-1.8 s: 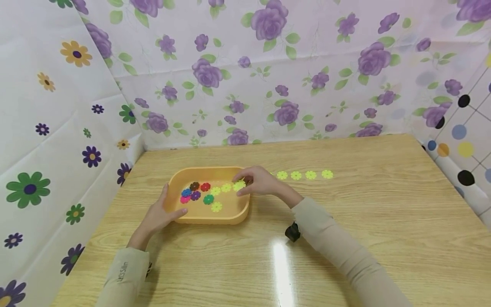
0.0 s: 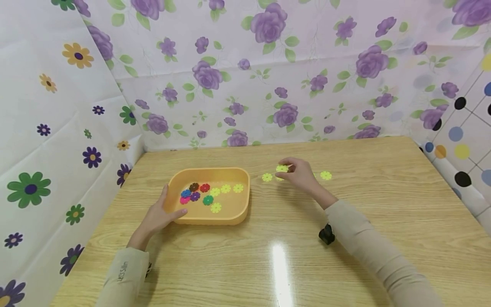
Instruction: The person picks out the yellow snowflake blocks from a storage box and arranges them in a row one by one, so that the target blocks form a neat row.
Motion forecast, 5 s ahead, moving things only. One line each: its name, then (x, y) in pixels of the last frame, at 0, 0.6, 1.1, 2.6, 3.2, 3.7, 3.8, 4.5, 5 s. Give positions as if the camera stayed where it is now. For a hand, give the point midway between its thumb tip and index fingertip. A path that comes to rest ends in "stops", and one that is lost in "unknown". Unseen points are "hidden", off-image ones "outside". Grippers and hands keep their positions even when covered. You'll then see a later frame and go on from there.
yellow snowflake block: (282, 169) (298, 164) (311, 161) (342, 171) stops
right hand: (273, 168) (289, 164) (302, 161) (332, 171) (331, 172) (334, 161) (332, 161) (308, 165) (290, 168)

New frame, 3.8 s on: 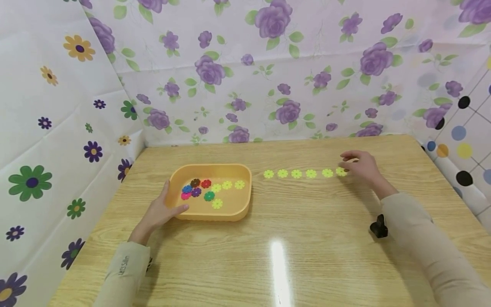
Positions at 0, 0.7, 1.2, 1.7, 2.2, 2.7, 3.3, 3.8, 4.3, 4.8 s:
right hand: (335, 159) (310, 163) (293, 166) (269, 170) (248, 173) (237, 174) (220, 182) (214, 193) (217, 201) (216, 201)

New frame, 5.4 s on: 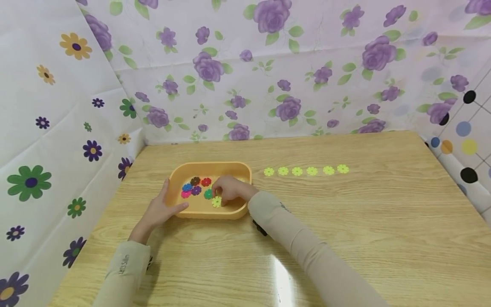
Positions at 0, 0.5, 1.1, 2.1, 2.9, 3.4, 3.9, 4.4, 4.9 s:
yellow snowflake block: (216, 201) (215, 203) (210, 198) (213, 174) (225, 166) (237, 163) (250, 161) (265, 155) (282, 152)
right hand: (217, 200) (215, 201) (209, 193) (212, 169) (226, 160) (238, 157) (250, 155) (266, 149) (283, 147)

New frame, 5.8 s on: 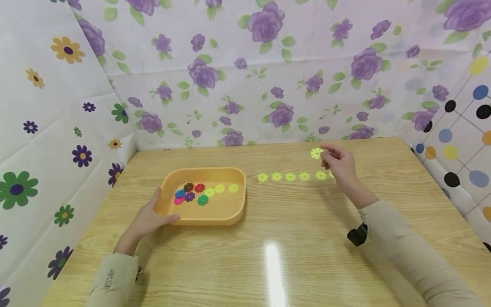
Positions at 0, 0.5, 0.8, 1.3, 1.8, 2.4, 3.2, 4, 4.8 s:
yellow snowflake block: (317, 153) (333, 157) (342, 159) (347, 165) (350, 172) stops
right hand: (315, 150) (331, 154) (340, 157) (346, 162) (348, 169) (349, 168) (326, 167) (286, 171) (247, 171)

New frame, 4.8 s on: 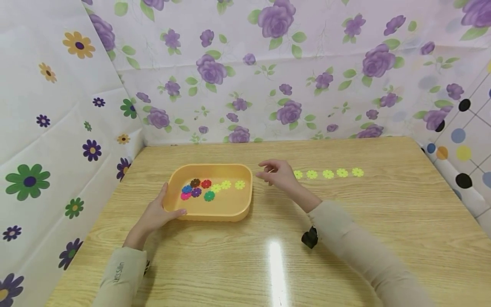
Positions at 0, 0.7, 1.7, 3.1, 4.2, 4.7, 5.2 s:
yellow snowflake block: (216, 188) (216, 188) (216, 188) (215, 191) (208, 180) (211, 168) (221, 168)
right hand: (254, 169) (228, 171) (214, 184) (215, 191) (204, 180) (207, 168) (217, 167)

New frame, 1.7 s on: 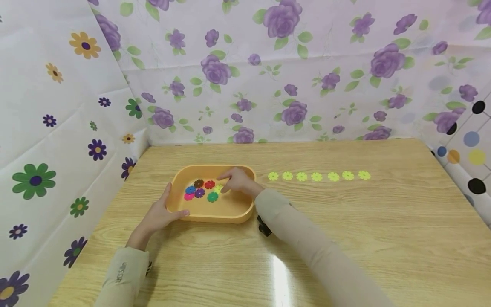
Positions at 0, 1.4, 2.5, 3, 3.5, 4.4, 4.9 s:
yellow snowflake block: (219, 188) (219, 192) (211, 181) (215, 169) (225, 169) (252, 165) (272, 162)
right hand: (218, 185) (219, 192) (208, 181) (211, 169) (220, 168) (246, 164) (267, 160)

